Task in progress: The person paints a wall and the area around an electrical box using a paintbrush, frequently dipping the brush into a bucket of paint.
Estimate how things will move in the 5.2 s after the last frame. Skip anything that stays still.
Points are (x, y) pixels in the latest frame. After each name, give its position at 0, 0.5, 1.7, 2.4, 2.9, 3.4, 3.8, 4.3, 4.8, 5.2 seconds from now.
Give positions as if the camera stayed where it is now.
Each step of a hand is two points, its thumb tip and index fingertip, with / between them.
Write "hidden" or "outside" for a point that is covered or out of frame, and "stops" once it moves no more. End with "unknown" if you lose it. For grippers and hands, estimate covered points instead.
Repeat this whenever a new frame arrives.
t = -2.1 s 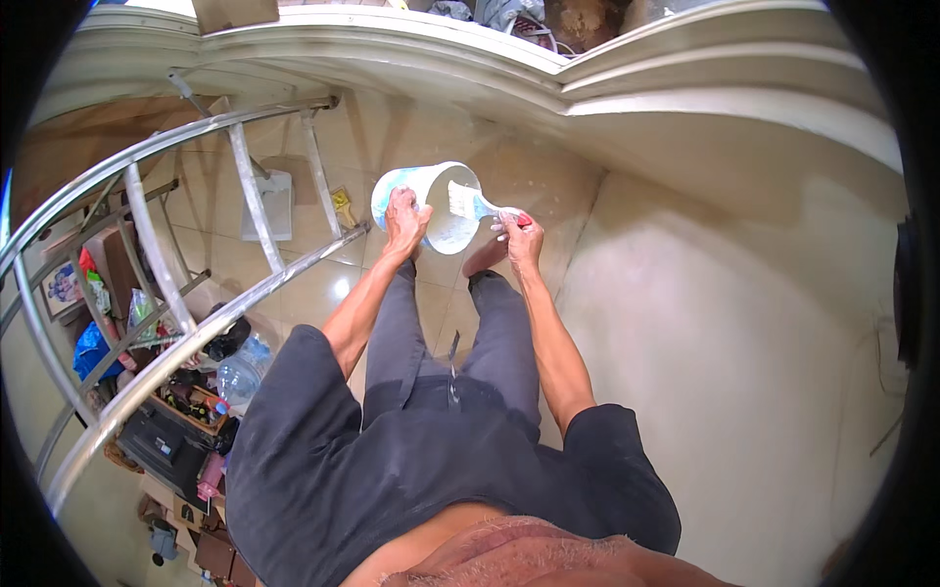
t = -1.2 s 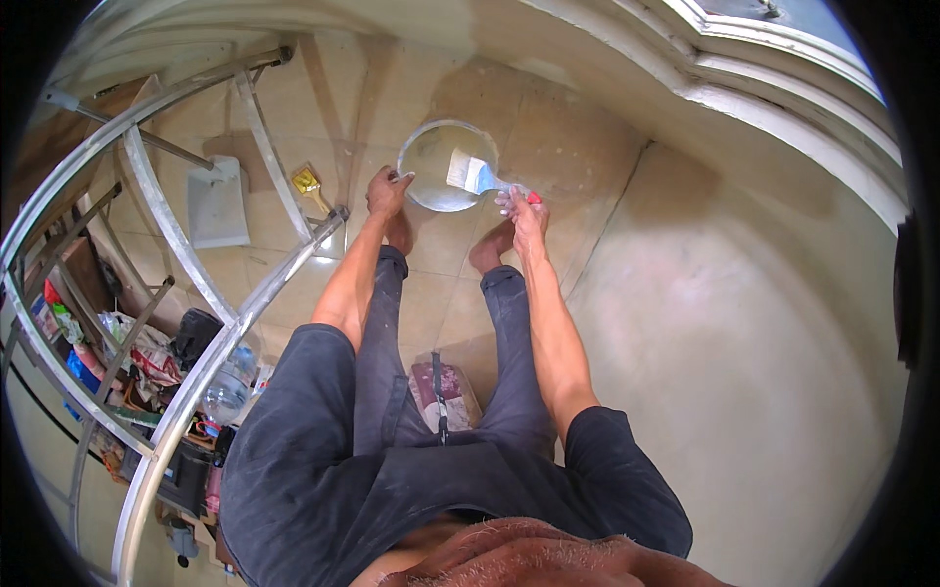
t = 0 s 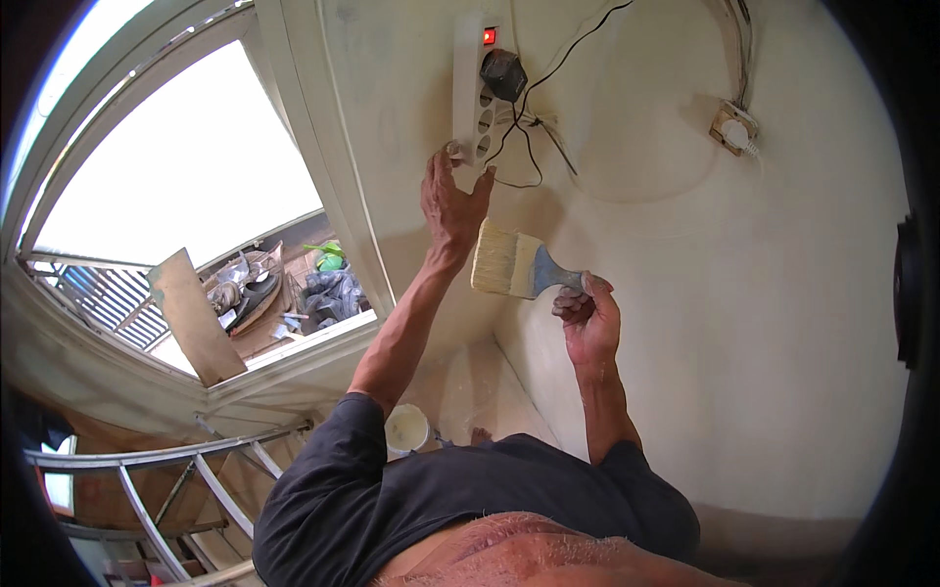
paintbrush with blue, red-tipped handle: (543, 271) (570, 214) outside outside outside outside (415, 5) (384, 15) (516, 13) (364, 60)
white power strip with black adapter and cords: (473, 88) (506, 82) (543, 42) (579, 71) (570, 65) (580, 71) (576, 72) (574, 64) stops
left hand: (489, 173)/(453, 147) (516, 144)/(486, 120) (601, 129)/(576, 95) (603, 135)/(569, 91) (591, 130)/(561, 85) (595, 120)/(565, 76) (593, 130)/(559, 89) (592, 123)/(562, 79) (587, 118)/(556, 73) (587, 120)/(553, 78)
right hand: (593, 276)/(583, 286) (627, 235)/(620, 246) outside outside/(424, 5) outside outside/(501, 3) (433, 3)/(446, 15) (386, 28)/(395, 32) (508, 29)/(514, 39) (385, 67)/(387, 57)

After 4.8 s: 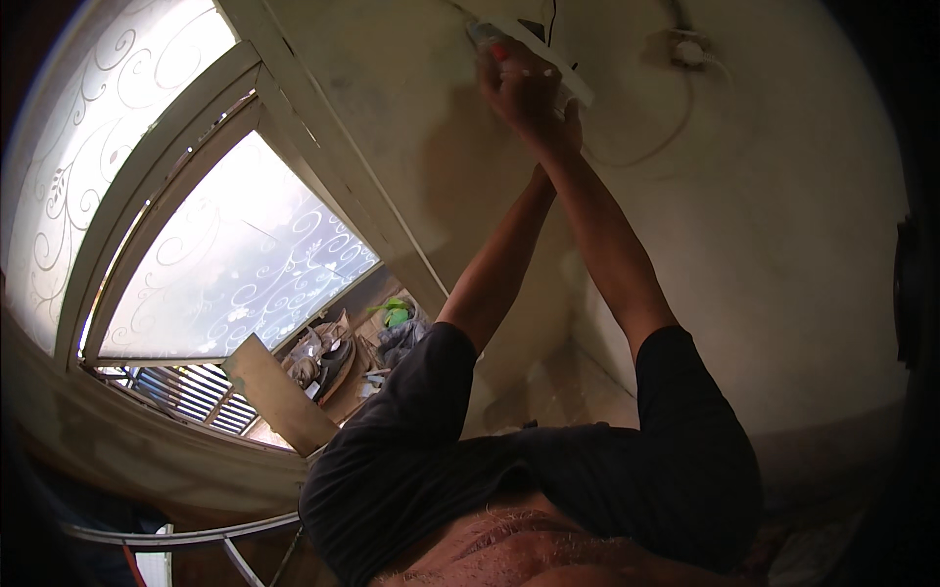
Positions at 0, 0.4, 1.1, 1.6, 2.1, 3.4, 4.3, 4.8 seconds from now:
paintbrush with blue, red-tipped handle: (483, 35) (380, 113) (391, 121) (490, 70) (476, 75) (434, 117) (354, 67) (371, 48)
right hand: (483, 51)/(491, 57) (400, 114)/(399, 106) (409, 120)/(413, 119) (486, 79)/(496, 82) (500, 87)/(516, 86) (439, 134)/(448, 135) (369, 58)/(381, 63) (363, 69)/(371, 70)

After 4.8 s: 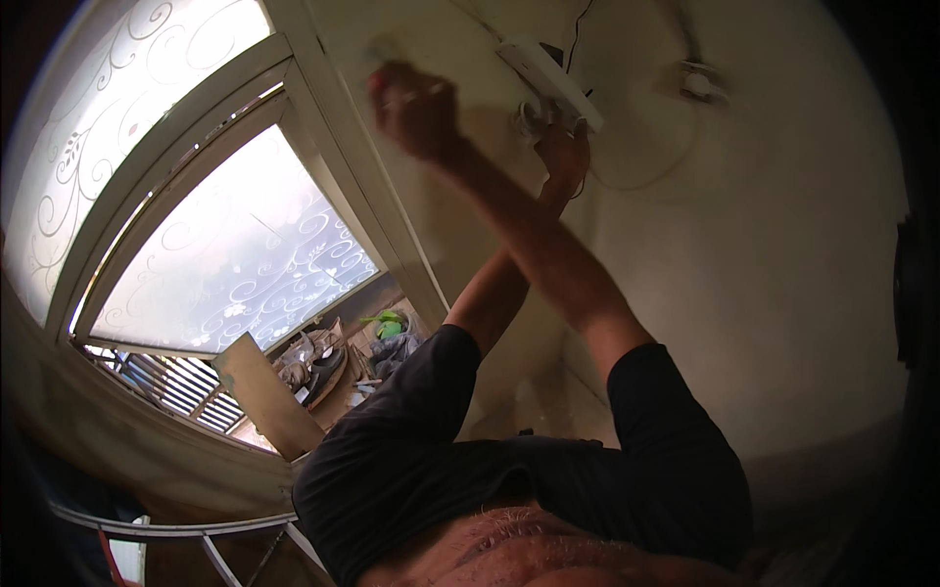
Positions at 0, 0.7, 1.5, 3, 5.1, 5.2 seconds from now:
paintbrush with blue, red-tipped handle: (382, 62) outside outside (365, 108) (567, 180) (572, 190)
white power strip with black adapter and cords: (552, 84) (554, 82) (558, 81) (528, 85) (507, 121) (500, 133)
left hand: (585, 121)/(548, 97) (582, 118)/(545, 95) (572, 119)/(538, 95) (559, 118)/(522, 98) (565, 183)/(545, 171) (551, 184)/(529, 171)
right hand: (373, 82)/(380, 83) outside/(451, 3) outside (383, 97)/(387, 97) (612, 191)/(603, 187) (620, 205)/(615, 198)

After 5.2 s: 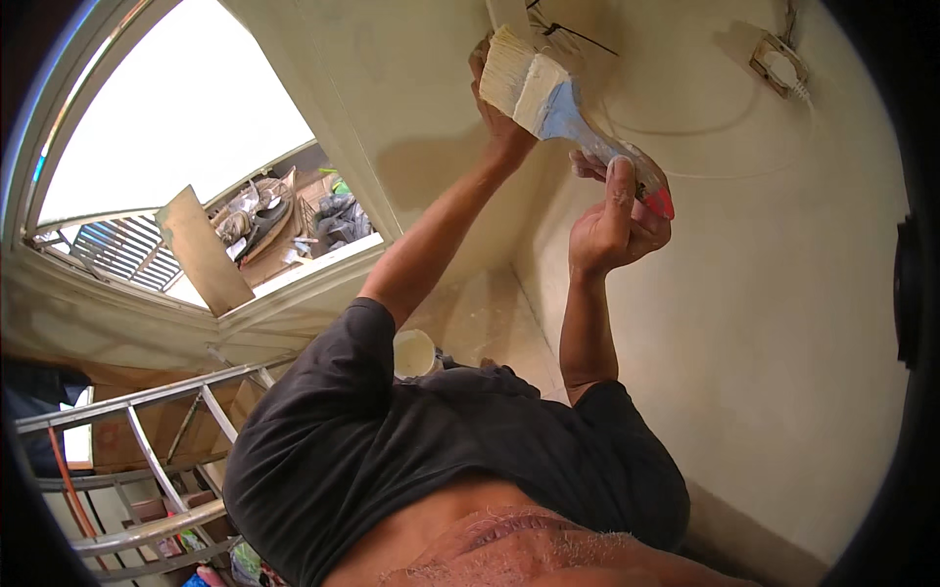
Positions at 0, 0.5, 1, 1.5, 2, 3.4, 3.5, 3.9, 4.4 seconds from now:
paintbrush with blue, red-tipped handle: (560, 113) (621, 139) (651, 158) (643, 168) (646, 208) (552, 260) (523, 291) (452, 343) (450, 348)
white power strip with black adapter and cords: (508, 12) (555, 20) (597, 5) (581, 8) (540, 11) outside stops
left hand: (553, 92)/(531, 67) (567, 63)/(532, 41) (625, 42)/(578, 24) (608, 44)/(560, 23) (559, 54)/(534, 32) (413, 287)/(386, 282) (403, 353)/(385, 355) (463, 422)/(457, 420) (475, 425)/(470, 426)
right hand: (619, 162)/(616, 149) (675, 191)/(664, 185) (702, 214)/(685, 204) (698, 221)/(680, 208) (693, 242)/(674, 235) (599, 253)/(590, 254) (554, 282)/(551, 282) (457, 344)/(462, 342) (452, 350)/(455, 348)

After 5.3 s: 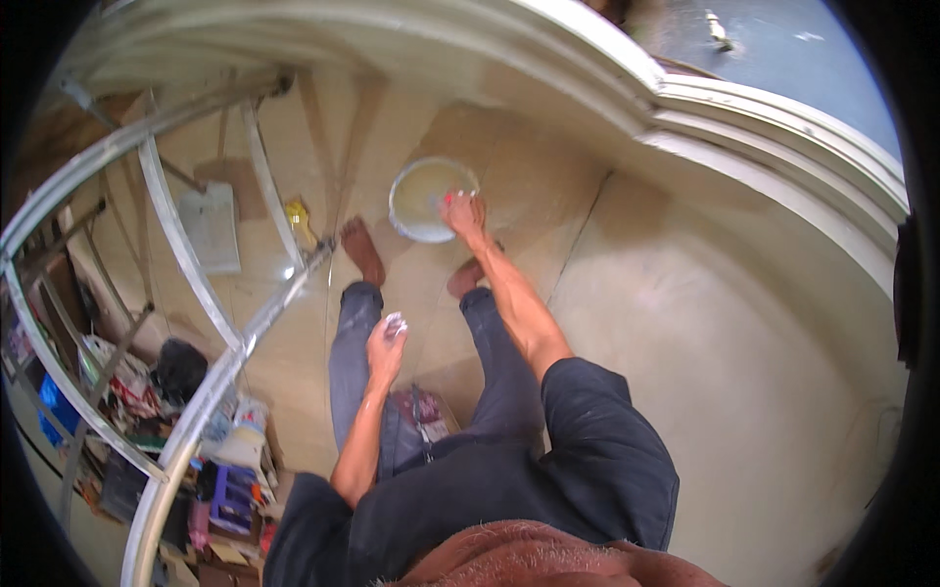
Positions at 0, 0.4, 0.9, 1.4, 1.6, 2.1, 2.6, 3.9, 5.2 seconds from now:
paintbrush with blue, red-tipped handle: (445, 201) (480, 234) (792, 462) (812, 518) (828, 533) hidden hidden hidden hidden
left hand: (404, 329)/(398, 316) (340, 314)/(332, 287) unknown
right hand: (440, 200)/(448, 203) (509, 237)/(500, 238) (780, 484)/(778, 477) (790, 536)/(785, 533) (799, 553)/(805, 544) unknown

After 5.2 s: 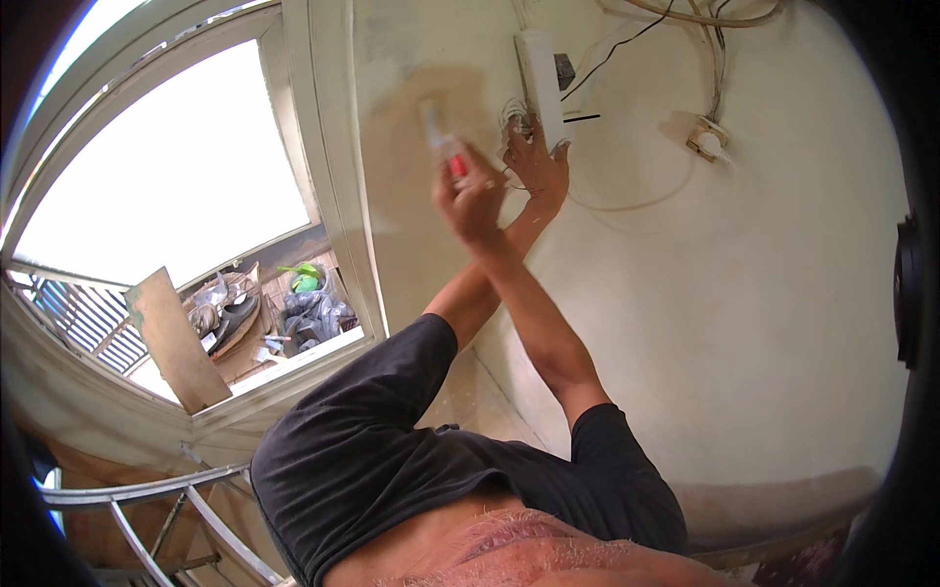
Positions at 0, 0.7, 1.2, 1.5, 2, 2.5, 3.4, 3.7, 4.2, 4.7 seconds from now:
paintbrush with blue, red-tipped handle: (439, 135) (479, 100) (443, 90) (481, 93) (493, 101) (420, 104) (400, 103) (530, 93) (395, 151) (487, 128)
right hand: (448, 153)/(453, 142) (486, 120)/(499, 111) (471, 104)/(478, 97) (470, 116)/(485, 99) (509, 113)/(511, 108) (437, 123)/(447, 108) (425, 125)/(432, 110) (530, 111)/(539, 109) (418, 172)/(423, 153) (482, 146)/(493, 138)

